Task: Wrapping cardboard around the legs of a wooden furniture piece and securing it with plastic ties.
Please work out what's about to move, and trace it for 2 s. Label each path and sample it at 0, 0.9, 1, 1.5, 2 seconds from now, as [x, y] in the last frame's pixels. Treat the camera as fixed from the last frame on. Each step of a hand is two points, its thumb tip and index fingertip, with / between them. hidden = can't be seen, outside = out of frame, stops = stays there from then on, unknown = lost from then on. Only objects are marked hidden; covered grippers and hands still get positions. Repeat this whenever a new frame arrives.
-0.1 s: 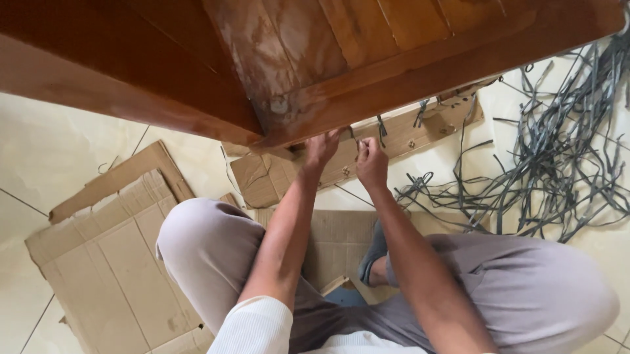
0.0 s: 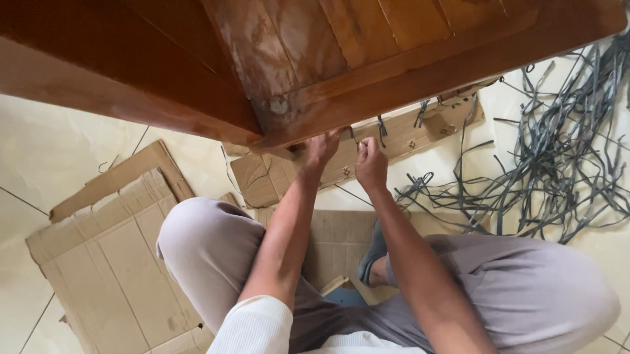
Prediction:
dark plastic tie strip: [352, 135] [351, 128] [351, 128] [354, 123] [359, 121]
left hand: [342, 123]/[337, 125] [350, 122]/[343, 123] [350, 122]/[343, 123] [351, 127]/[344, 127] [354, 128]/[340, 131]
right hand: [362, 143]/[361, 144] [359, 131]/[353, 127] [358, 135]/[350, 126] [356, 127]/[356, 125] [358, 127]/[361, 123]

